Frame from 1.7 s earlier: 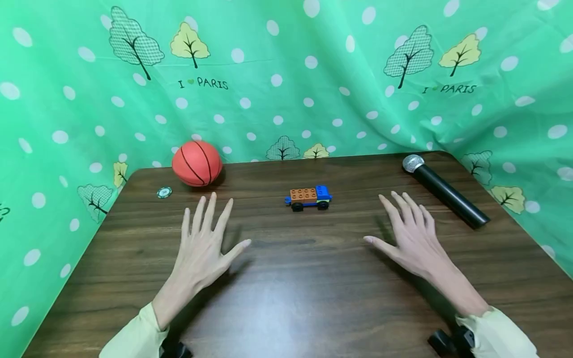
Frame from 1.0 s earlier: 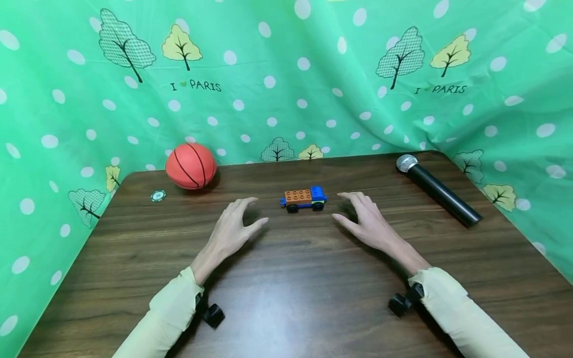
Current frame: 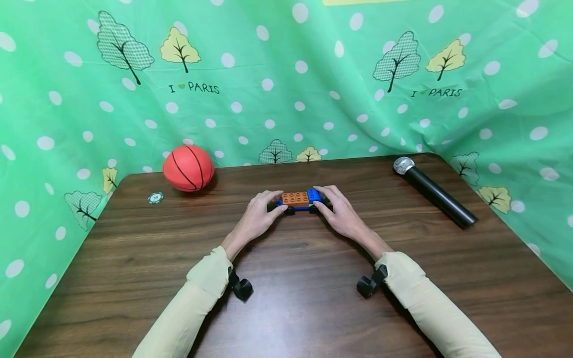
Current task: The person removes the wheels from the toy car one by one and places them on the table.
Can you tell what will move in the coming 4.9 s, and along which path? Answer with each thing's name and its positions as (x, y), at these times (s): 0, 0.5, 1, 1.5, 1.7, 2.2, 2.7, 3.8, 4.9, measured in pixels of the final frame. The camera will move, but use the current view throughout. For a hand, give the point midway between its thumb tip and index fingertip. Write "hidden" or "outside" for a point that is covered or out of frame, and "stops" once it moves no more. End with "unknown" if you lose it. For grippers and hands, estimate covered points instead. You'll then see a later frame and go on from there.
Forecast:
blue and orange toy car: (300, 199) (300, 199) (295, 202) (288, 211) (288, 209) (292, 213) stops
black toy wheel: (290, 211) (289, 212) (282, 216) (279, 227) (285, 227) (302, 228) stops
left hand: (293, 199) (293, 199) (287, 196) (295, 203) (295, 201) (301, 200) (304, 201) stops
right hand: (323, 194) (322, 197) (317, 200) (308, 203) (309, 195) (309, 193) (307, 193) (311, 195) (312, 196)

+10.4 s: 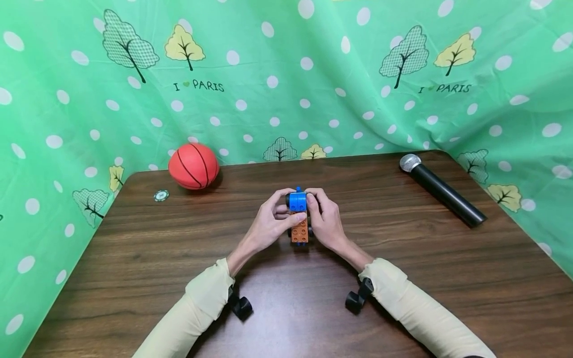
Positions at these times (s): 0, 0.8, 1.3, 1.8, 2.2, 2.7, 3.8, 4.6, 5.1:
blue and orange toy car: (299, 217) (299, 218) (298, 218) (298, 218) (290, 214) (287, 213) (286, 214) (287, 214) (291, 210)
black toy wheel: hidden hidden hidden hidden hidden (321, 188) (335, 190) stops
black toy wheel: (311, 232) (310, 232) (309, 232) (309, 233) (302, 229) (298, 226) (297, 226) (298, 226) (302, 222)
left hand: (310, 204) (311, 205) (311, 205) (309, 205) (302, 201) (297, 199) (296, 202) (298, 202) (298, 195)
right hand: (315, 196) (317, 198) (317, 197) (316, 197) (320, 191) (327, 185) (341, 190) (341, 189) (316, 208)

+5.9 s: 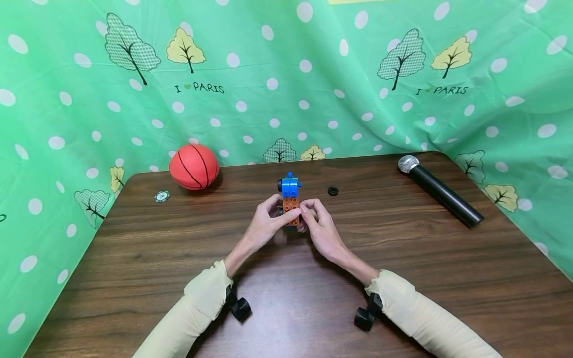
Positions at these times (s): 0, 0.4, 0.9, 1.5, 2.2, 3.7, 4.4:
blue and orange toy car: (290, 201) (289, 200) (289, 200) (291, 200) (287, 201) (276, 201) (277, 201)
black toy wheel: hidden hidden hidden hidden hidden (315, 209) (343, 194)
left hand: (305, 205) (304, 203) (304, 204) (305, 204) (301, 205) (288, 205) (289, 205)
right hand: (309, 209) (307, 208) (307, 209) (309, 210) (304, 210) (320, 210) (349, 193)

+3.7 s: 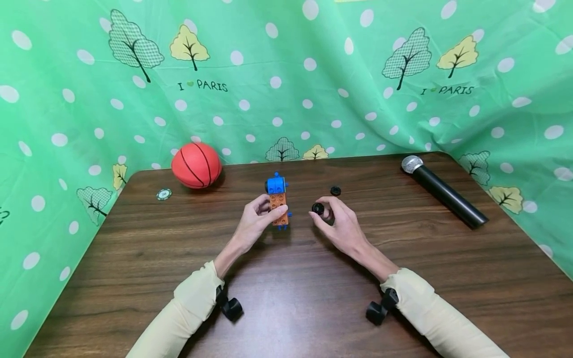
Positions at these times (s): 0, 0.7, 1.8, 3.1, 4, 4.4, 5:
blue and orange toy car: (278, 201) (280, 201) (279, 202) (291, 211) (289, 214) (286, 215) (289, 220)
black toy wheel: (318, 209) (347, 194) (351, 188) stops
black toy wheel: hidden hidden hidden hidden (290, 198) (297, 200) (300, 206)
left hand: (291, 205) (292, 204) (293, 207) (302, 218) (294, 203) (295, 205) (300, 208)
right hand: (323, 210) (352, 193) (357, 187) (333, 192) (315, 222) (306, 230) (309, 202)

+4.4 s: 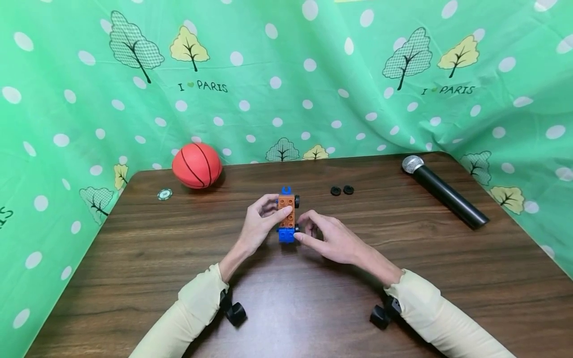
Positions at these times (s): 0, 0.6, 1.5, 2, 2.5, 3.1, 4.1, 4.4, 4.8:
blue and orange toy car: (286, 216) (290, 220) (295, 224) (297, 224) (299, 224) (299, 224) (296, 224) (294, 221) (290, 215)
black toy wheel: (297, 201) (300, 206) (305, 207) (305, 206) hidden hidden hidden (312, 207) (301, 206)
left hand: (296, 205) (300, 208) (305, 210) (305, 211) (308, 211) (307, 211) (306, 211) (302, 210) (298, 201)
right hand: (306, 230) (309, 202) (309, 204) (311, 205) stops

